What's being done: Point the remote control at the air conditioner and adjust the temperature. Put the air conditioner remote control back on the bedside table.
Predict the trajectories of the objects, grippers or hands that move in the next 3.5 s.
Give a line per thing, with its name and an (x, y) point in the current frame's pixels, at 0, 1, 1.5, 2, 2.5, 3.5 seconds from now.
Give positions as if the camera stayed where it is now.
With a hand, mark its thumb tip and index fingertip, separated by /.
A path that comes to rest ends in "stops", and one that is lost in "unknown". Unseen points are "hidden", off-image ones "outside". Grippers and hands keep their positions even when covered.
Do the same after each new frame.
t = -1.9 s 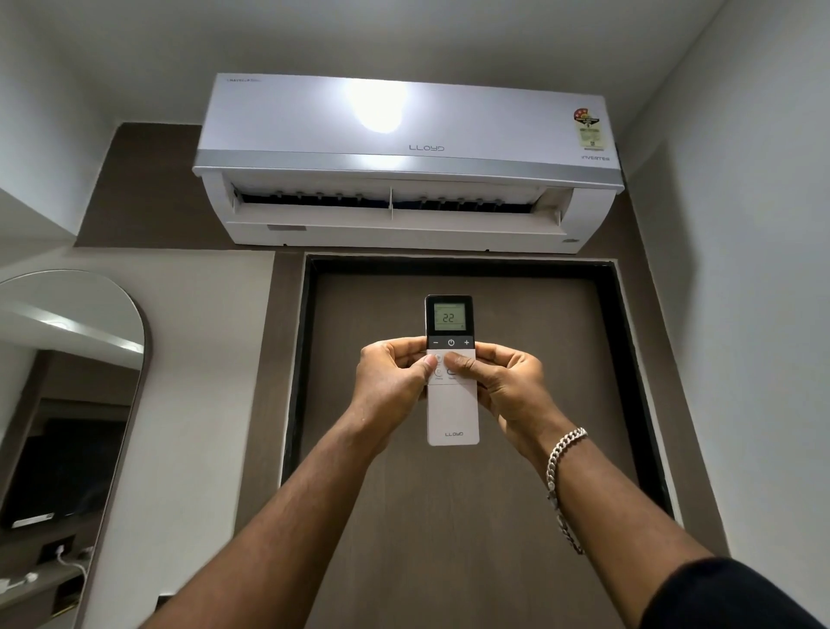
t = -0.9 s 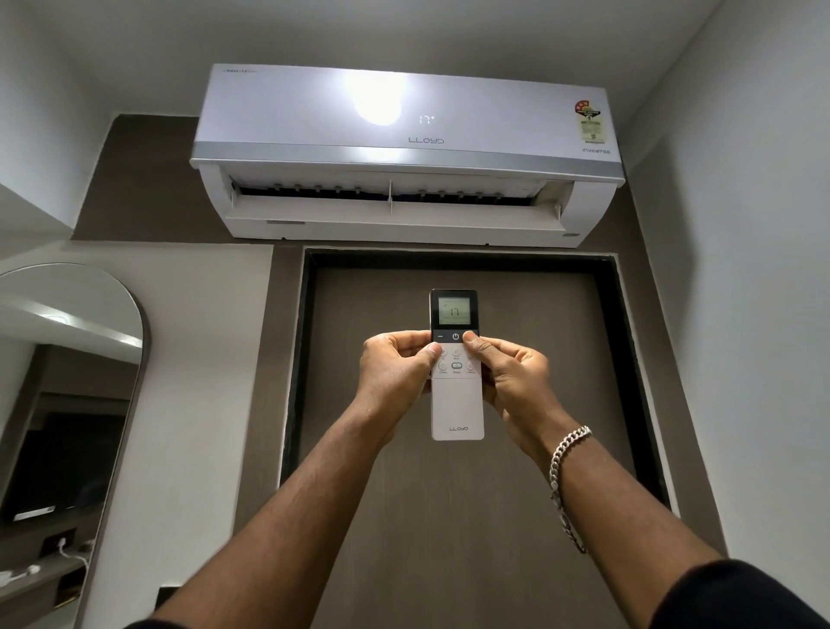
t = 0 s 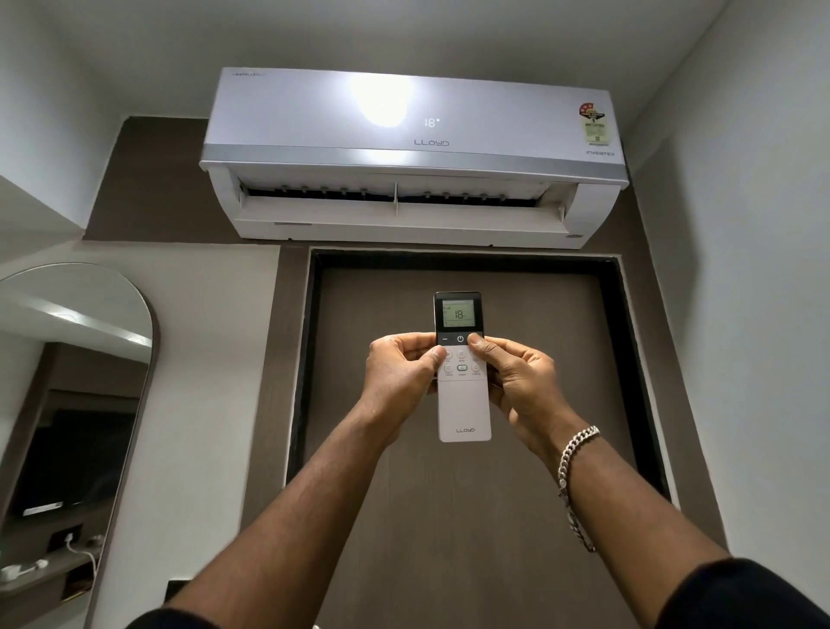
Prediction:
white air conditioner remote control: (462, 367) (466, 364) (471, 360) (478, 369) (552, 536) hidden
left hand: (444, 346)/(441, 339) (449, 344)/(449, 337) (454, 339)/(455, 333) (462, 351)/(462, 345) (538, 531)/(537, 517) unknown
right hand: (474, 340)/(468, 347) (477, 337)/(471, 344) (485, 332)/(477, 338) (493, 345)/(483, 352) (565, 528)/(556, 530) unknown

